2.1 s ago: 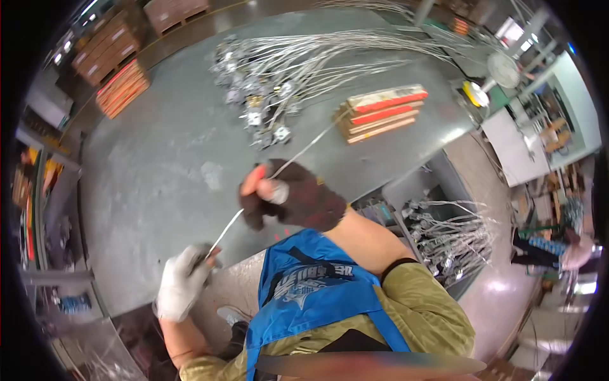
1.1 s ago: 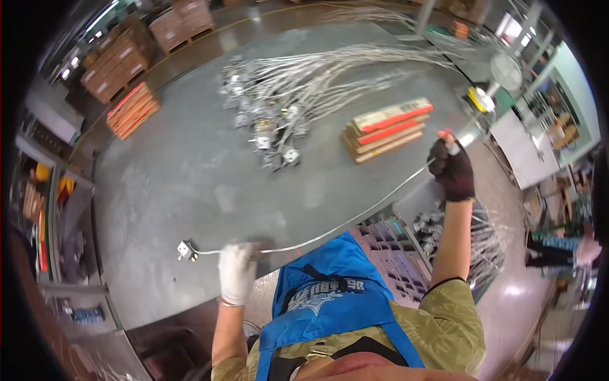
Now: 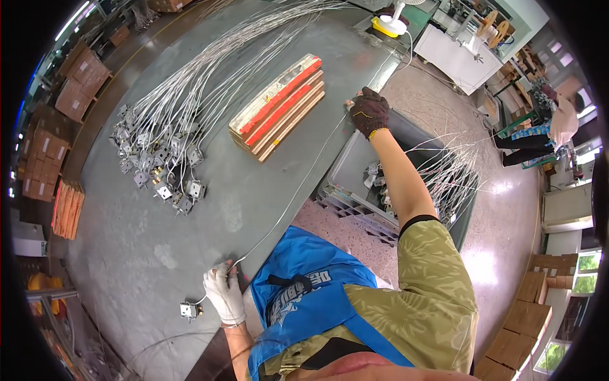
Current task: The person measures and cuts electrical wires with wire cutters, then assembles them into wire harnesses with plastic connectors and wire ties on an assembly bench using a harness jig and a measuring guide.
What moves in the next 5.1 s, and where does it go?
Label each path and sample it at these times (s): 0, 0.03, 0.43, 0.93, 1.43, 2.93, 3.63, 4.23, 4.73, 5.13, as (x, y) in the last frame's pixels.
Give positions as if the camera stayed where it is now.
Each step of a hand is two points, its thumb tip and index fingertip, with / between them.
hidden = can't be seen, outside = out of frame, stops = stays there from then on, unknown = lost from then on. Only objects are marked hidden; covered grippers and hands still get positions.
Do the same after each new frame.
long silver wire with metal switch block: (298, 190) (298, 190) (293, 221) (295, 225) (281, 233) (281, 240) stops
left hand: (234, 269)/(230, 264) (233, 270)/(228, 266) (242, 286)/(238, 285) (246, 290)/(240, 288) (246, 289)/(241, 287) stops
right hand: (349, 105)/(357, 104) (349, 104)/(357, 104) (362, 104)/(363, 103) (357, 93)/(366, 87) (332, 136)/(329, 130) (256, 283)/(259, 283) (263, 275)/(263, 280) (266, 288)/(268, 286) (256, 289)/(259, 288) (260, 292)/(254, 290)

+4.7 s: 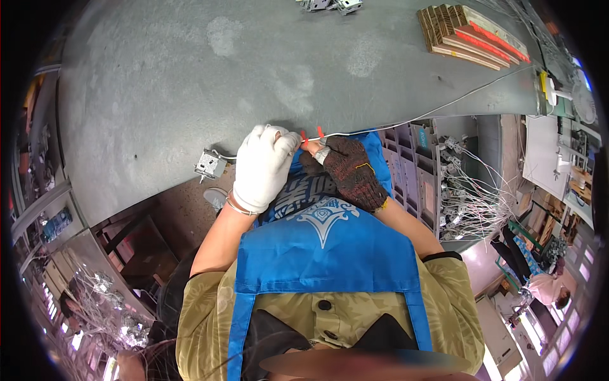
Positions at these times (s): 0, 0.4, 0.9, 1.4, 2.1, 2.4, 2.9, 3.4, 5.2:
long silver wire with metal switch block: (383, 129) (383, 128) (385, 130) (412, 152) (423, 151) (423, 137) (427, 163) (445, 151) hidden
left hand: (290, 147)/(294, 138) (290, 148)/(299, 137) (289, 146)/(296, 138) (305, 142)/(317, 134) (334, 137)/(340, 119) (313, 126)/(338, 114) (338, 147)/(359, 139) (352, 142)/(381, 134) (371, 15)/(381, 4)
right hand: (309, 153)/(307, 152) (310, 158)/(305, 151) (324, 165)/(314, 163) (526, 145)/(518, 120) (558, 149)/(548, 151) (555, 149)/(547, 141) (576, 172)/(570, 169) (586, 197)/(575, 188) (491, 167)/(487, 157)

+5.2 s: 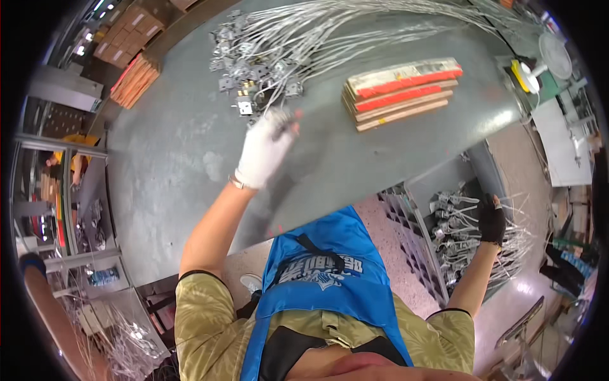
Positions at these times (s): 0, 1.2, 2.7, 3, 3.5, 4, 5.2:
long silver wire with metal switch block: hidden (190, 146) (371, 179) (366, 194) (352, 206) (379, 185) (369, 191)
left hand: (293, 129)/(296, 116) (143, 252)/(138, 241) (268, 222)/(265, 220) (266, 232)/(263, 227) (271, 237)/(268, 232) (263, 236)/(262, 233) (264, 237)/(262, 234)
right hand: (496, 202)/(491, 193) (298, 45)/(290, 51) (470, 124)/(477, 124) (475, 128)/(477, 128) (482, 122)/(486, 118) (472, 127)/(478, 125) (437, 86)/(436, 89)

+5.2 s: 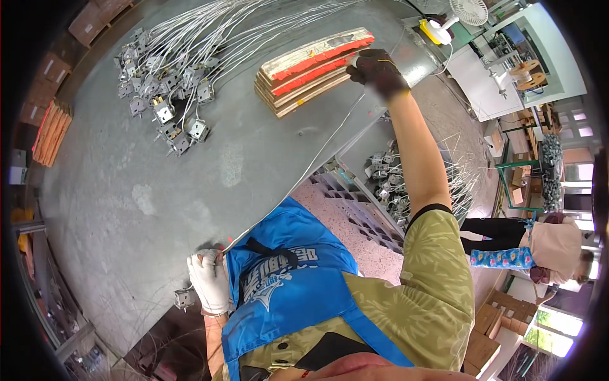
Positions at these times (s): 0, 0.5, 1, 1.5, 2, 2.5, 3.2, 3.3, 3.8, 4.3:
long silver wire with metal switch block: (304, 175) (281, 203) (282, 206) (282, 207) (282, 206) (280, 208) (277, 208) (280, 213) (288, 208) (292, 201)
left hand: (218, 257)/(216, 253) (223, 254)/(220, 249) (224, 256)/(223, 249) (225, 256)/(224, 248) (224, 256)/(224, 249) (227, 256)/(225, 248) (224, 258)/(223, 250) (223, 259)/(221, 253) (219, 246)/(222, 241) (212, 243)/(226, 221)
right hand: (349, 56)/(348, 60) (266, 242)/(269, 246) (244, 240)/(244, 245) (243, 240)/(245, 244) (244, 241)/(250, 243) (236, 252)/(235, 256) (254, 248)/(247, 250) (289, 213)/(276, 210) (419, 111)/(402, 98) (435, 88)/(413, 74)

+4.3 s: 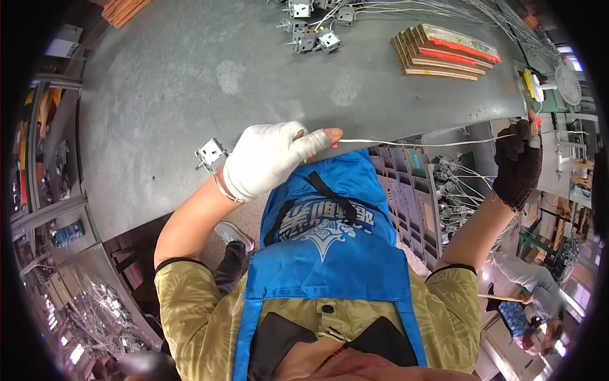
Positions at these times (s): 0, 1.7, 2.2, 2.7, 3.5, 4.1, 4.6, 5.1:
long silver wire with metal switch block: (404, 145) (434, 107) (499, 146) hidden hidden hidden hidden hidden
long silver wire with metal switch block: hidden hidden hidden hidden (399, 6) (265, 54) (368, 105) (375, 134)
left hand: (298, 147)/(334, 129) (322, 129)/(335, 114) (443, 164)/(461, 153) (362, 82)/(367, 72) (392, 47)/(391, 49) (152, 213)/(154, 206) (155, 169)/(151, 159) (274, 143)/(273, 138)
right hand: (536, 126)/(525, 106) (538, 135)/(531, 125) (542, 152)/(545, 155) (496, 176)/(492, 168) (474, 99)/(460, 89) outside (535, 36)/(526, 27) (476, 105)/(478, 103)

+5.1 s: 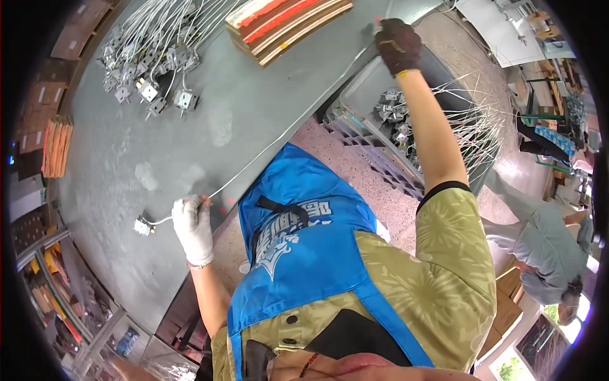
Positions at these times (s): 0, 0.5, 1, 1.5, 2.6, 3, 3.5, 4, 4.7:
long silver wire with metal switch block: (282, 136) (298, 101) (298, 92) (302, 113) (293, 147) (274, 155) (275, 161) stops
left hand: (206, 202)/(200, 201) (212, 196)/(208, 193) (211, 186)/(206, 181) (222, 201)/(218, 200) (228, 216)/(224, 214) (229, 215)/(224, 212) (233, 216)/(228, 211) (233, 218)/(229, 211) (231, 221)/(228, 212)
right hand: (379, 28)/(381, 24) (371, 29)/(383, 29) (386, 26)/(390, 28) (396, 23)/(401, 27) (403, 14)/(412, 18) (309, 130)/(306, 125) (242, 202)/(242, 209) (244, 204)/(249, 206) (239, 218)/(241, 217)

